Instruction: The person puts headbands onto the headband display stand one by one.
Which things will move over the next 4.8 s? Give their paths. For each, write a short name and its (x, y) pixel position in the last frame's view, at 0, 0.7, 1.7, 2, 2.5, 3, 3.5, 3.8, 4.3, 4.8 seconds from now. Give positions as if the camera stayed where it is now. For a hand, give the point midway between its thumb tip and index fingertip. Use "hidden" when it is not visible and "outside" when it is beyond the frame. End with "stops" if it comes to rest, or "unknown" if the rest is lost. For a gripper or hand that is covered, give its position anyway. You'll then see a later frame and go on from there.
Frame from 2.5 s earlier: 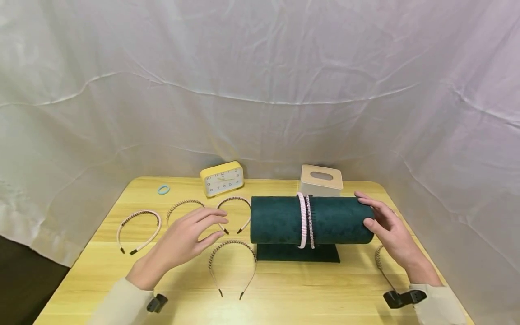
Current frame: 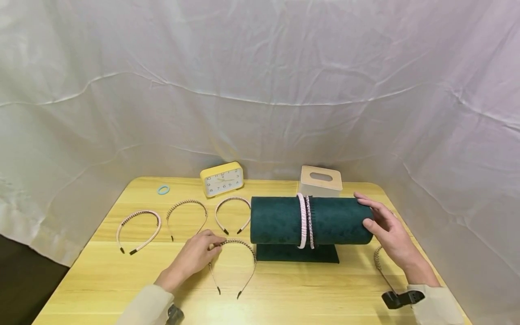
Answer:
thin patterned pink headband: (232, 241) (230, 239) (229, 240) (229, 240) (228, 240) (224, 236) (217, 228) (212, 220) (221, 213) (240, 209)
left hand: (225, 244) (222, 241) (220, 243) (219, 243) (218, 245) (215, 244) (210, 239) (208, 233) (220, 228) (242, 221)

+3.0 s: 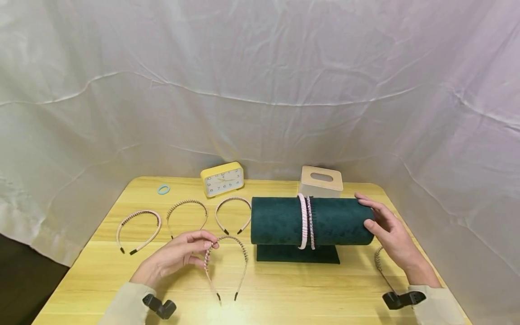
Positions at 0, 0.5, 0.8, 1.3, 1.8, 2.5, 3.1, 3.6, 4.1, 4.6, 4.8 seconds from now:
thin patterned pink headband: (224, 237) (217, 228) (212, 220) (222, 213) (240, 209) (254, 215) (259, 219) (258, 219) (257, 219) (265, 219) (267, 219)
left hand: (215, 244) (210, 239) (208, 233) (220, 228) (242, 221) (257, 214) (261, 215) (263, 218) (261, 220) (268, 220) (271, 220)

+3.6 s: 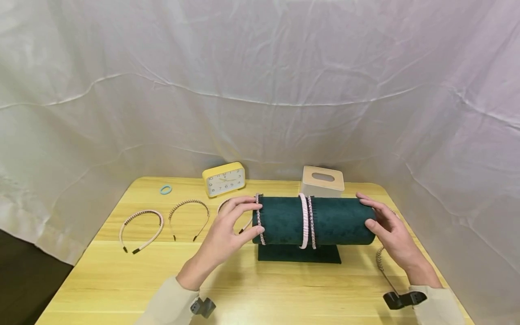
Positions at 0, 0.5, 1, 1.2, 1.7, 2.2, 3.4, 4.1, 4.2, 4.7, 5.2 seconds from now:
thin patterned pink headband: (259, 218) (258, 219) (266, 219) (268, 219) (276, 219) (278, 219) (296, 220) stops
left hand: (264, 218) (263, 220) (269, 220) (272, 220) (281, 221) (282, 222) (300, 221) (288, 219) (280, 217) (204, 202) (152, 206)

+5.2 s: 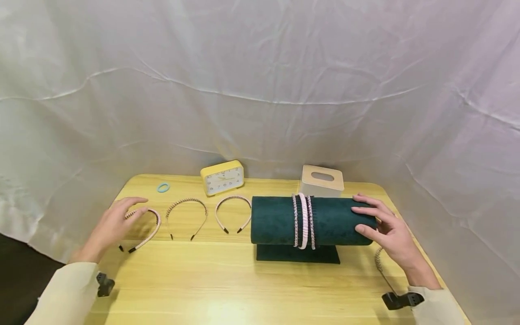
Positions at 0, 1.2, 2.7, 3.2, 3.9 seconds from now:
wide light pink headband: (143, 209) (141, 210) (126, 216) (134, 212) (134, 211)
left hand: (149, 205) (126, 217) (114, 220) (121, 221) (119, 221)

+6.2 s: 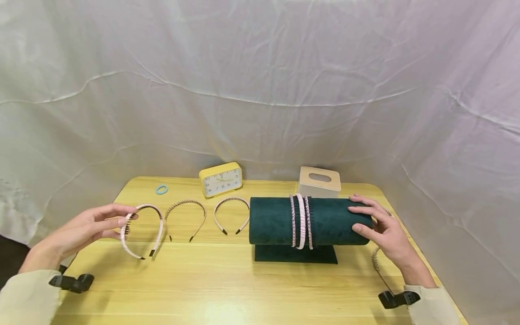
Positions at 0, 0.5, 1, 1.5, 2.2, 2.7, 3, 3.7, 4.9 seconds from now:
wide light pink headband: (136, 209) (151, 203) (173, 206) (200, 211) (228, 216) (239, 217) (245, 218) (253, 218) (255, 219)
left hand: (132, 216) (153, 211) (177, 214) (203, 222) (232, 230) (244, 231) (251, 226) (260, 216) (258, 218)

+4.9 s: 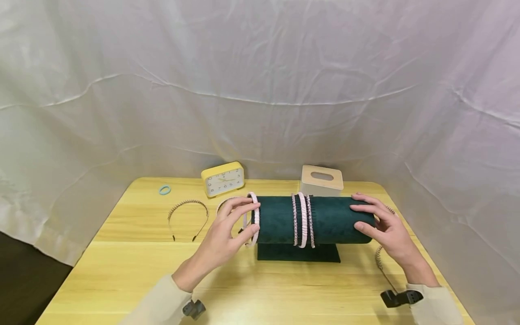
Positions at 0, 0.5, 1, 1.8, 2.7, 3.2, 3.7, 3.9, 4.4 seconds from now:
wide light pink headband: (257, 218) (256, 218) (256, 217) (257, 218) (266, 218) (268, 218) (276, 218) (283, 218) (292, 218)
left hand: (260, 217) (260, 223) (261, 229) (261, 229) (270, 229) (271, 229) (280, 230) (285, 229) (295, 230)

